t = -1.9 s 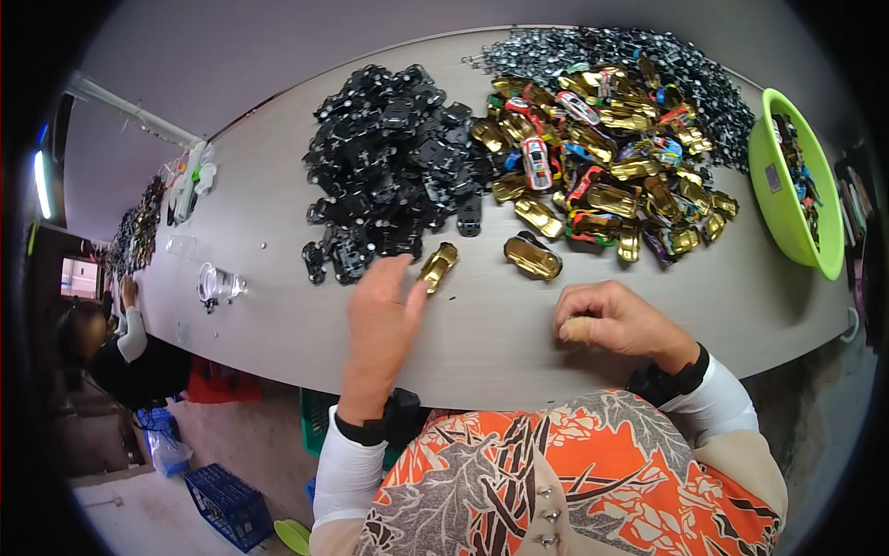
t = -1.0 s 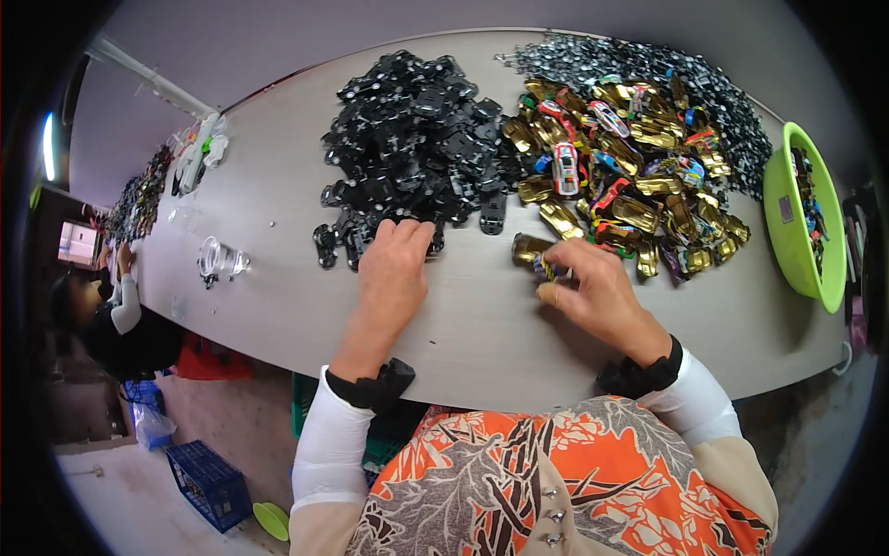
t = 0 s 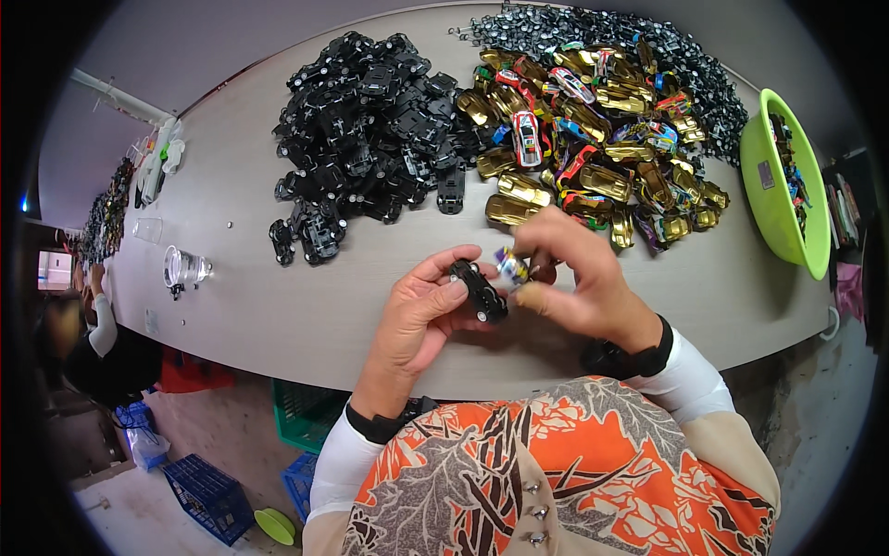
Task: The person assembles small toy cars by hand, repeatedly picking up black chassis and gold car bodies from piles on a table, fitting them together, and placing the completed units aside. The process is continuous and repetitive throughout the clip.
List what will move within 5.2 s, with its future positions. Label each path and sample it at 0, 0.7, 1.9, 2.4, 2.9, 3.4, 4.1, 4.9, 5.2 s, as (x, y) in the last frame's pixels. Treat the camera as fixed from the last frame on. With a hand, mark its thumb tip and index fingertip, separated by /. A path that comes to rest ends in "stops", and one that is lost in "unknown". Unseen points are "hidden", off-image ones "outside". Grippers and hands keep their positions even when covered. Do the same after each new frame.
black toy car chassis: (478, 291) (465, 284) (471, 289) (478, 283) (486, 291) (486, 290) (485, 323) (464, 304) (474, 323)
gold car body with red and purple print: (511, 268) (501, 279) (501, 270) (490, 282) (493, 291) (487, 289) (490, 317) (470, 306) (477, 324)
left hand: (463, 282)/(476, 250) (465, 288)/(454, 244) (461, 290)/(461, 250) (482, 303)/(477, 254) (490, 300)/(488, 257) (483, 301)/(485, 262) (498, 327)/(503, 313) (461, 297)/(458, 272) (487, 319)/(487, 287)
right hand: (521, 300)/(514, 244) (497, 295)/(493, 262) (505, 295)/(506, 246) (501, 306)/(488, 267) (504, 308)/(490, 282) (502, 307)/(498, 284) (519, 321)/(523, 321) (515, 296)/(509, 289) (520, 313)/(520, 306)

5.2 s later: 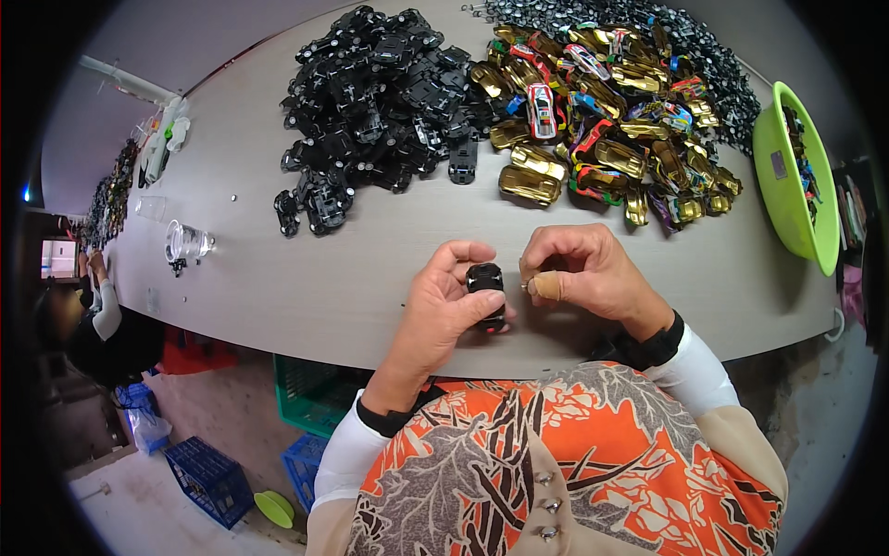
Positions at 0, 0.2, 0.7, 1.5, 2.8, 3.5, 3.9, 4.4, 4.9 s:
black toy car chassis: (485, 296) (490, 286) (489, 314) hidden hidden hidden hidden hidden hidden
gold car body with red and purple print: (488, 299) (495, 282) (491, 310) hidden hidden hidden hidden hidden hidden
black toy car chassis: (463, 161) (463, 161) (463, 161) (463, 161) (460, 234) (473, 250) (465, 248) (488, 260) (483, 259)
gold car body with blue and white print: hidden hidden hidden hidden (504, 271) (505, 272) (504, 285) (525, 267) (516, 253)
gold car body with bright blue top: (538, 163) (538, 163) (538, 163) (538, 163) (551, 183) stops
left hand: (499, 292)/(499, 259) (502, 299)/(505, 277) (505, 326)/(500, 312) (381, 266)/(379, 254) (456, 244)/(469, 211) (511, 276)/(502, 241) (508, 272)/(490, 243) (516, 288)/(512, 225) (497, 259)/(491, 225)
right hand: (534, 286)/(533, 279) (539, 288)/(539, 282) (513, 313)/(514, 304) (553, 181)/(544, 169) (565, 200)/(560, 188) (506, 273)/(517, 270) (515, 268)/(509, 262) (539, 274)/(529, 222) (524, 280)/(514, 241)

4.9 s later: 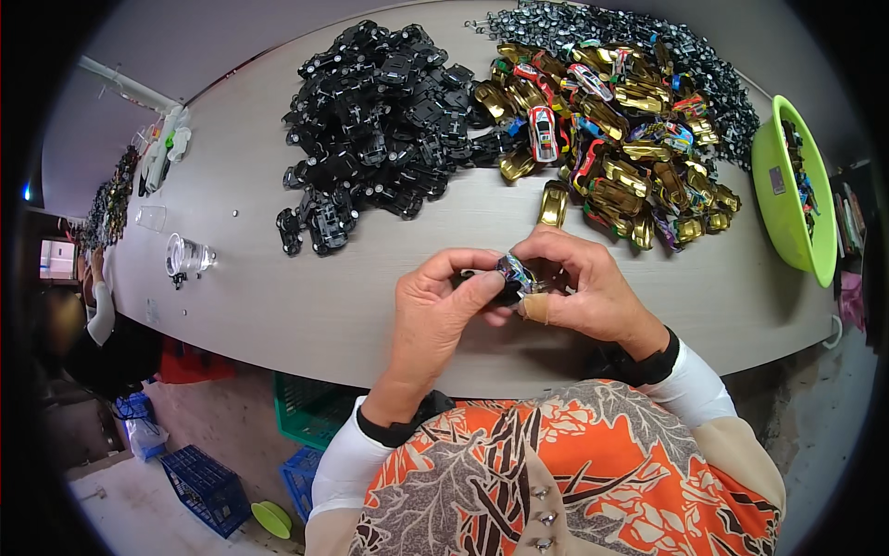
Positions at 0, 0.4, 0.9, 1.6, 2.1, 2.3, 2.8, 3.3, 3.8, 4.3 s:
black toy car chassis: (486, 285) (487, 273) (490, 275) (494, 275) (505, 278) (510, 277) (511, 287) (494, 301) (500, 310) (473, 283)
gold car body with blue and white print: (518, 277) (542, 248) (522, 262) (520, 263) (510, 279) (515, 280) (511, 291) (500, 294) (504, 304) (477, 279)
left hand: (500, 284)/(494, 249) (480, 279)/(471, 230) (486, 291)/(478, 237) (497, 294)/(491, 243) (509, 304)/(505, 247) (512, 294)/(512, 241) (500, 302)/(503, 252) (509, 308)/(517, 295) (514, 319)/(509, 312) (471, 280)/(470, 248)
right hand: (526, 304)/(516, 265) (542, 274)/(532, 222) (525, 301)/(524, 233) (528, 293)/(527, 240) (526, 301)/(511, 262) (526, 304)/(513, 264) (520, 303)/(512, 267) (550, 293)/(553, 294) (531, 304)/(532, 298) (531, 287)/(529, 282)

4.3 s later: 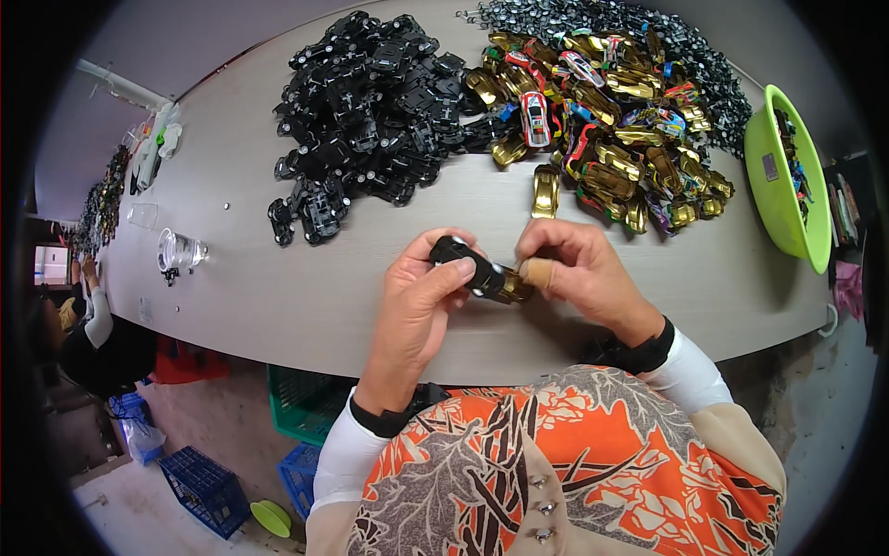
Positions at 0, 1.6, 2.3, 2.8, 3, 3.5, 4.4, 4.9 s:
gold car body with purple and blue print: (510, 285) (508, 270) (533, 249) (518, 248) (514, 250) (531, 244) (547, 239) (556, 238)
black toy car chassis: (385, 186) (385, 186) (446, 190) (501, 238) (500, 237) (518, 251) (508, 243) hidden
left hand: (467, 264)/(464, 233) (340, 398)/(330, 373) (443, 201)/(443, 190) (510, 239)/(505, 236) (502, 235)/(497, 231) (502, 239)/(511, 213) (493, 246)/(494, 203) unknown
right hand: (527, 271)/(524, 266) (519, 269)/(516, 251) (542, 245)/(540, 234) (535, 259)/(530, 237) (531, 252)/(528, 233) (536, 255)/(531, 230) (546, 260)/(556, 199) (551, 260)/(565, 200)

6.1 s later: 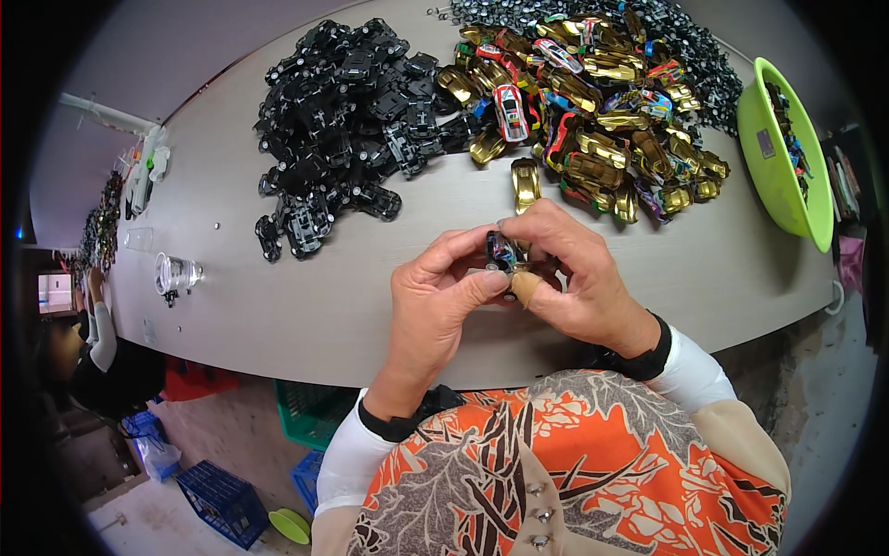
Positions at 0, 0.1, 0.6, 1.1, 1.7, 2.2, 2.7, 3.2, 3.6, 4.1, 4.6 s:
gold car body with purple and blue print: (507, 256) (508, 260) (509, 262) (486, 269) (483, 283) (473, 287) (485, 300) (449, 342) hidden hidden hidden
gold car body with bright blue top: (525, 185) (525, 185) (525, 185) (525, 185) (525, 185) (525, 185) (525, 185) (525, 185) (524, 184) (522, 254) (516, 247)
black toy car chassis: (496, 256) (497, 259) (500, 262) (481, 276) (481, 288) (469, 290) (481, 305) (446, 347) hidden hidden hidden
black toy car chassis: (375, 200) (375, 200) (375, 200) (375, 200) (375, 200) (375, 200) (375, 200) (375, 200) (375, 200) (398, 214) (450, 269)
left hand: (501, 276)/(496, 228) (502, 280)/(499, 229) (497, 279)/(507, 234) (492, 290)/(494, 266) (500, 298)/(497, 280) (475, 283)/(483, 261) (500, 312)/(505, 297) (453, 355)/(458, 331) (327, 380)/(319, 361) (386, 223)/(396, 199) (454, 270)/(442, 249)
right hand: (520, 275)/(506, 236) (520, 280)/(507, 246) (514, 285)/(508, 249) (533, 271)/(533, 273) (512, 278)/(512, 271) (521, 270)/(515, 260) (512, 301)/(510, 294) (491, 330)/(481, 315) (527, 210)/(529, 199) (549, 233)/(549, 216) (518, 248)/(528, 221)

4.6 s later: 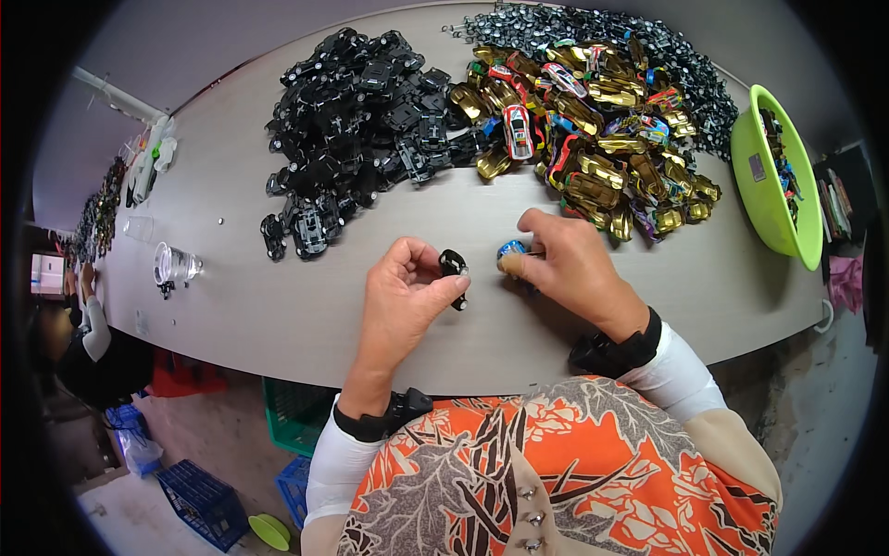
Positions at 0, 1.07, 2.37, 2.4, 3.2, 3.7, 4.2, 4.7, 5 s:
gold car body with bright blue top: (515, 260) (501, 269) (503, 265) (498, 267) (497, 275) (500, 289) (490, 310) (474, 292) (468, 287)
black toy car chassis: (453, 277) (466, 273) (482, 281) (483, 281) (491, 277) (492, 295) (486, 315) (469, 298) (463, 292)
left hand: (456, 278)/(445, 257) (464, 280)/(464, 247) (478, 291)/(477, 250) (480, 291)/(478, 250) (499, 293)/(500, 248) (495, 305)/(502, 273) (507, 332)/(502, 308) (484, 311)/(484, 275) (472, 297)/(461, 272)
right hand: (517, 261)/(528, 235) (513, 295)/(506, 264) (519, 289)/(513, 256) (518, 291)/(511, 258) (511, 298)/(498, 263) (516, 289)/(516, 276) (521, 316)/(521, 308) (508, 297)/(507, 294) (505, 303)/(498, 296)

